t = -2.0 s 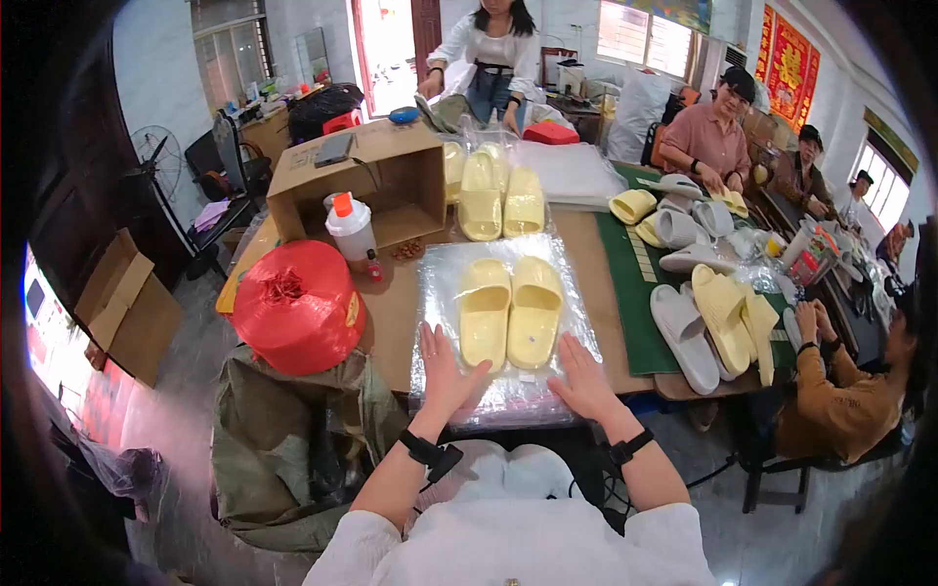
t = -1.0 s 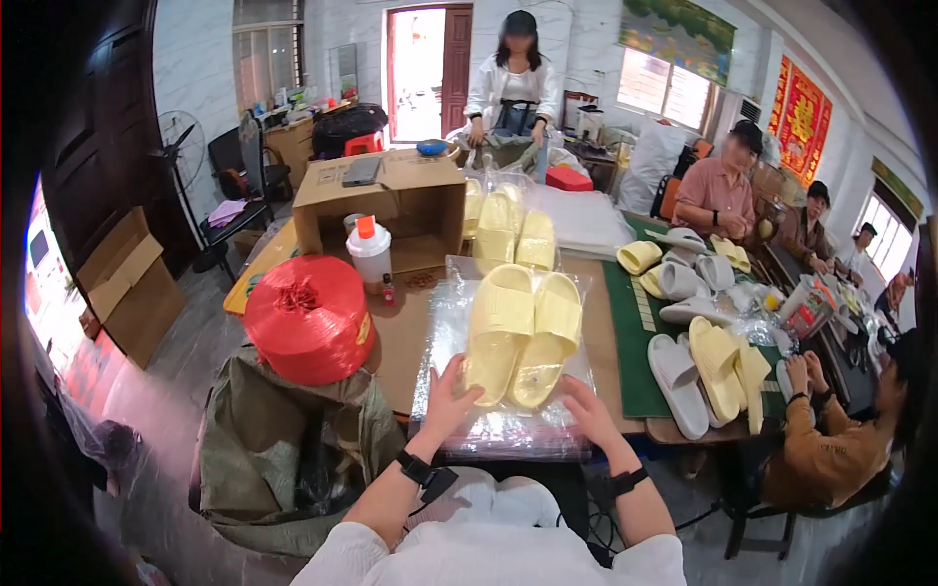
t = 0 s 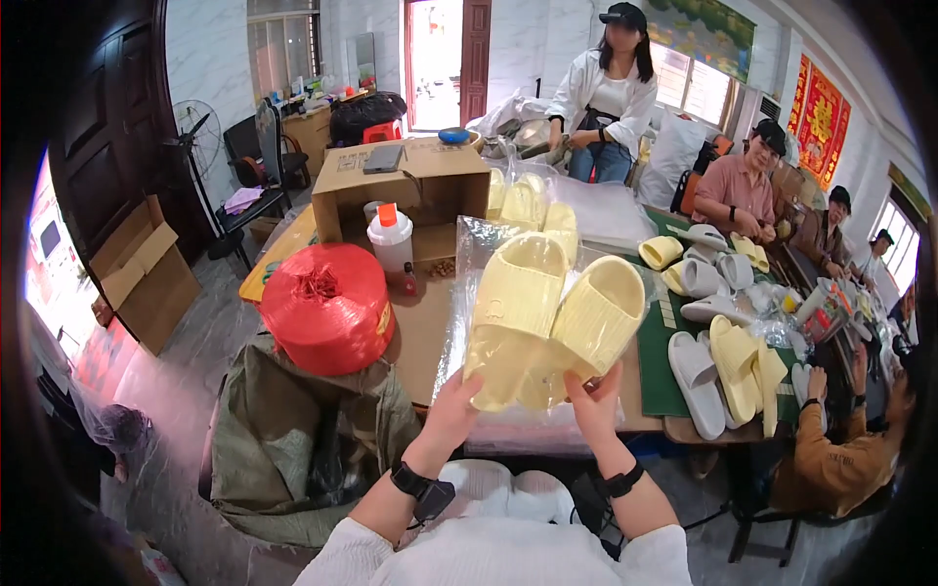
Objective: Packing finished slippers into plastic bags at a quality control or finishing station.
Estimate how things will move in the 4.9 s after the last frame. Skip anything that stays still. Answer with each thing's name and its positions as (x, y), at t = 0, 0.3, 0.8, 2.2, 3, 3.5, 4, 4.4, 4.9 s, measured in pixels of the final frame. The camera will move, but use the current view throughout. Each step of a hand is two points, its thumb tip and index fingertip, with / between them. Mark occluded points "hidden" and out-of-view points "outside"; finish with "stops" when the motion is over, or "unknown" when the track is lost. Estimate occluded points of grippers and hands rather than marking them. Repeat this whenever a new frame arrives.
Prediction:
bagged pair of yellow slippers: (545, 322) (533, 335) (310, 429) hidden hidden hidden hidden (355, 469) (350, 451)
green woven sack: (308, 442) (308, 442) (308, 442) (308, 442) (307, 418) (310, 434) (305, 441) (315, 444) (329, 430)
left hand: (482, 378)/(488, 360) (496, 402)/(495, 372) (250, 456)/(249, 425) (406, 429)/(404, 422) (378, 420)/(372, 408) (381, 416)/(385, 402) (331, 429)/(328, 415) (383, 485)/(389, 480) (448, 413)/(448, 388)
right hand: (568, 374)/(593, 352) (555, 386)/(577, 360) (562, 425)/(574, 380) (547, 423)/(559, 380) (559, 424)/(570, 382) (560, 425)/(573, 384) (563, 424)/(573, 384) (566, 424)/(576, 385) (551, 422)/(567, 384)

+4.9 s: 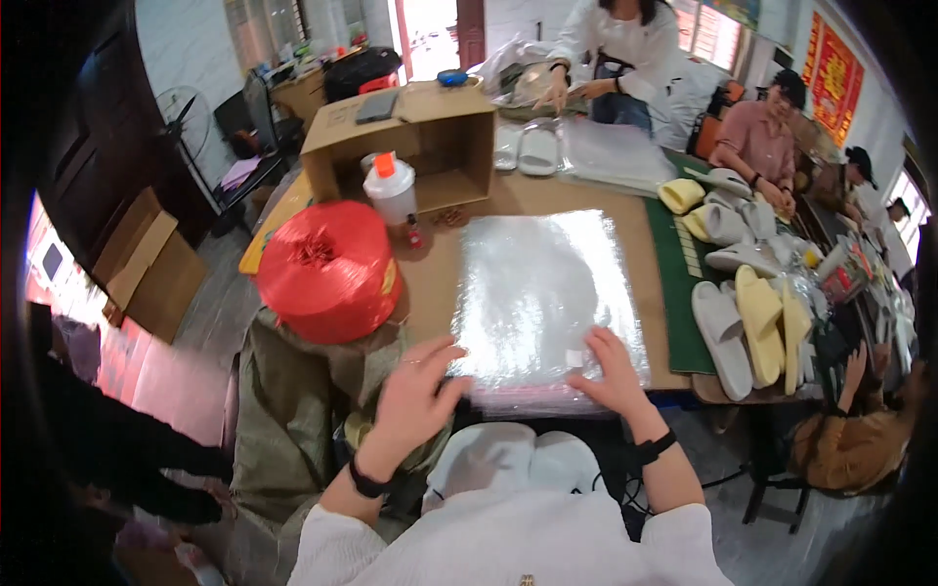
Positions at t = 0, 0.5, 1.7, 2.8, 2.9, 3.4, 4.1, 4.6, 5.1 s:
yellow slipper: hidden hidden (713, 401) (692, 399) (694, 384) (561, 330) (541, 340) (545, 341) (565, 339)
yellow slipper: hidden hidden hidden hidden hidden (617, 338) (601, 317) (581, 299) (614, 306)
yellow slipper: (759, 322) (759, 322) (694, 270) (686, 254) (700, 240) (709, 264) (684, 293) stops
left hand: (463, 380)/(461, 353) (530, 360)/(527, 327) (530, 357)/(527, 325) (666, 382)/(666, 389) (657, 366)/(658, 374) (494, 285)/(510, 292) (501, 317)/(481, 293) (514, 337)/(493, 303) (555, 391)/(548, 339)
right hand: (573, 380)/(590, 339) (682, 335)/(693, 321) (681, 293)/(691, 288) (683, 272)/(689, 270) (698, 256)/(704, 252) (698, 276)/(705, 271) (590, 325)/(598, 324) (556, 322)/(564, 308) (600, 316)/(609, 310)

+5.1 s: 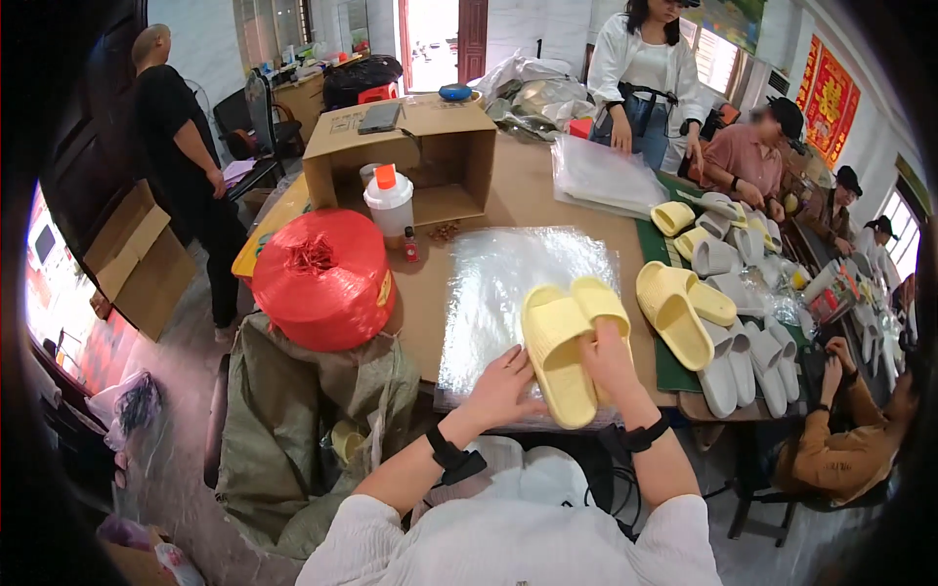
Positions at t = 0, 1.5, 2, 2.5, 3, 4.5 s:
yellow slipper: (557, 356) (597, 475) (573, 403) (531, 318) stops
yellow slipper: (605, 325) (619, 425) (620, 375) (581, 313) (569, 311) (592, 327)
clear plastic bag: (528, 319) (532, 318) (531, 315) (537, 319) (535, 325) (556, 323)
left hand: (545, 406)/(540, 355) (563, 368)/(561, 362) (585, 384)/(594, 376) (582, 402)/(595, 393) (507, 383)/(504, 345) (505, 345)/(502, 348)
right hand: (592, 335)/(601, 329) (620, 460)/(620, 444) (592, 389)/(605, 395) (550, 316)/(562, 330) (539, 369)/(554, 334) (640, 368)/(642, 373)

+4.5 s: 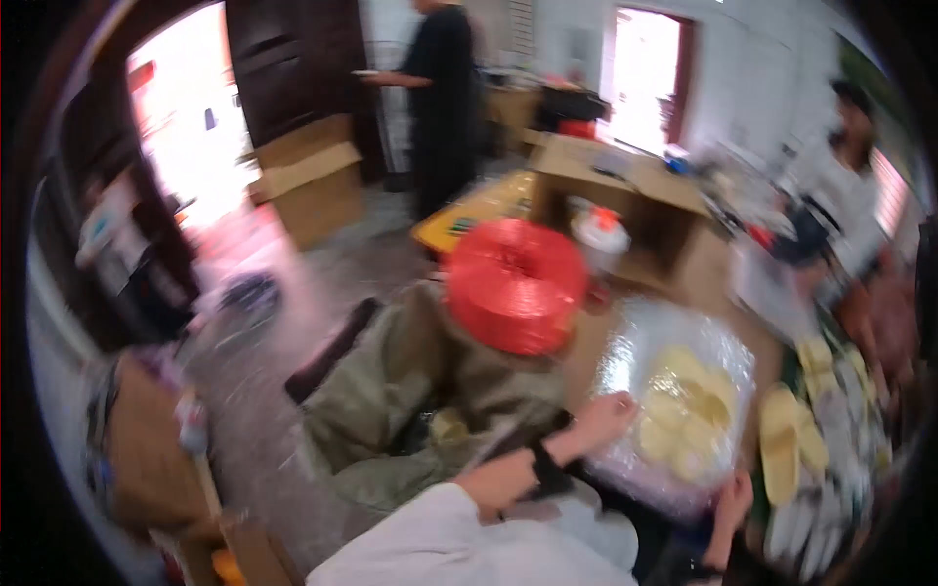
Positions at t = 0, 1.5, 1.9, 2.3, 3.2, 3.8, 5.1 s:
yellow slipper: (667, 403) (674, 394) (690, 382) (696, 379) (382, 354) hidden hidden
yellow slipper: (706, 422) (695, 413) (717, 402) (737, 402) (435, 391) hidden hidden
clear plastic bag: (677, 407) (672, 405) (691, 398) (709, 392) (404, 369) hidden hidden
left hand: (634, 408)/(629, 411) (641, 416)/(624, 401) (644, 417)/(653, 394) (646, 424)/(658, 409) (342, 391)/(354, 369) (445, 422)/(441, 412) (633, 456)/(646, 430)
right hand: (728, 476)/(727, 481) (680, 451)/(710, 431) (700, 456)/(752, 434) (707, 456)/(732, 437) (690, 470)/(703, 452) (689, 465)/(698, 455) (723, 465)/(730, 460)

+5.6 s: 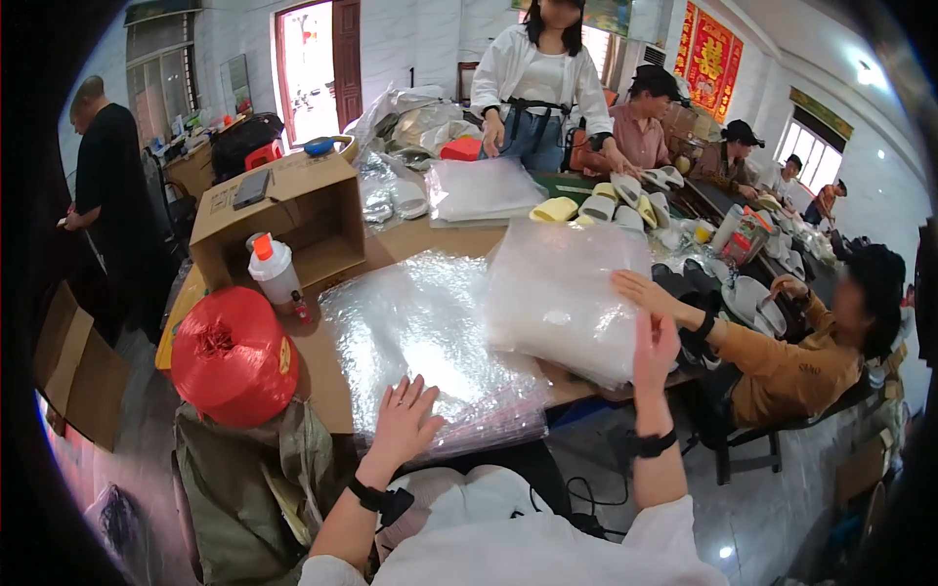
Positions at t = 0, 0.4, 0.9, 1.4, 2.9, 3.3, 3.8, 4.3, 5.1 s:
stack of clear plastic bags: (564, 297) (564, 297) (567, 299) (562, 301) (418, 304) (349, 367) (389, 382) (450, 333) (433, 348)
right hand: (642, 315)/(641, 315) (654, 261)/(663, 279) (623, 290)/(622, 306) (623, 287)/(615, 297) (426, 423)/(423, 384) (610, 311)/(575, 316) (484, 298)/(435, 315) (565, 250)/(512, 269) (484, 315)/(514, 285)

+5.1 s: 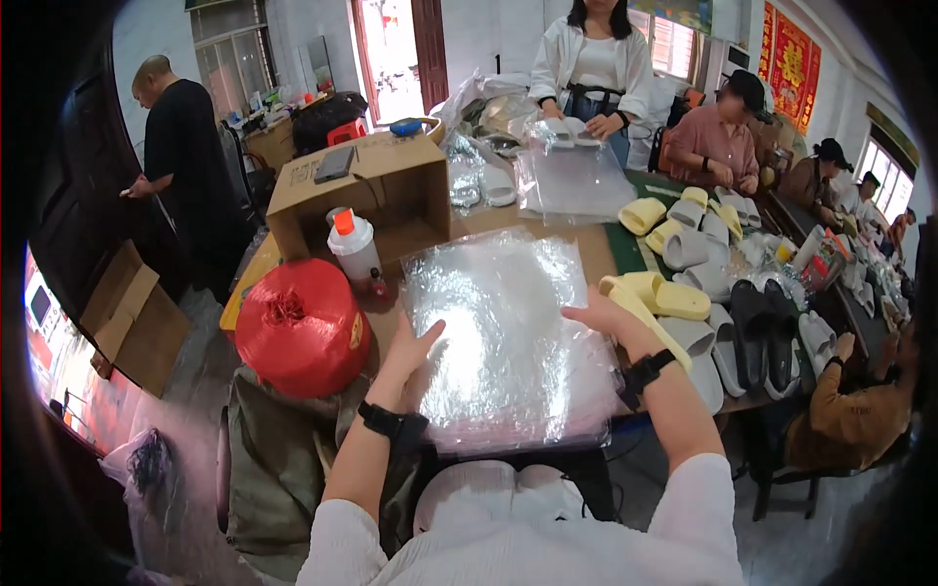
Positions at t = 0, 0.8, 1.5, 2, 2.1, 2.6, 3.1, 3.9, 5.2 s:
yellow slipper: (645, 319) (645, 323) (578, 240) (462, 397) (483, 384) (495, 351) (511, 361) (661, 427) (487, 333)
yellow slipper: (671, 297) (671, 297) (604, 294) (520, 330) (527, 325) (535, 300) (561, 306) (684, 405) (545, 312)
left hand: (441, 322)/(405, 303) (495, 387)/(479, 332) (508, 408)/(507, 367) (513, 403)/(509, 361) (512, 405)/(507, 363) (513, 408)/(508, 370) (518, 410)/(509, 365) (504, 385)/(506, 374) (487, 405)/(502, 367)
right hand: (561, 311)/(594, 284) (637, 320)/(644, 289) (614, 231)/(615, 227) (520, 362)/(522, 349) (530, 350)/(539, 338) (531, 313)/(537, 304) (541, 326)/(554, 320) (664, 465)/(665, 446) (503, 343)/(525, 318)

